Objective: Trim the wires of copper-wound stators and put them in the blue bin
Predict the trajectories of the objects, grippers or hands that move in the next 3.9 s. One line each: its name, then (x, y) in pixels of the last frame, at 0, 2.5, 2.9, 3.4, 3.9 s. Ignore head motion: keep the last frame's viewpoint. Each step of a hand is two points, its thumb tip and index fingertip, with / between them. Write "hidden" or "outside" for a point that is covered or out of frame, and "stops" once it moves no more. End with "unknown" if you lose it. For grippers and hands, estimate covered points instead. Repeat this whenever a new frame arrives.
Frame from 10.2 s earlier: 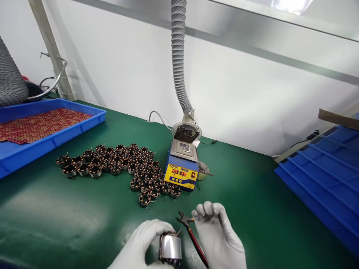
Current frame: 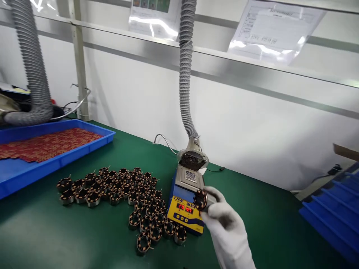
right hand: (204, 209)/(209, 215) outside/(141, 254) outside outside outside

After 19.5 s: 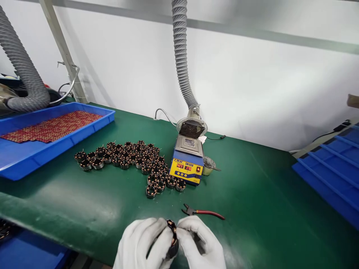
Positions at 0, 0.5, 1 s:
copper-wound stator: (171, 239) (184, 255) (179, 239)

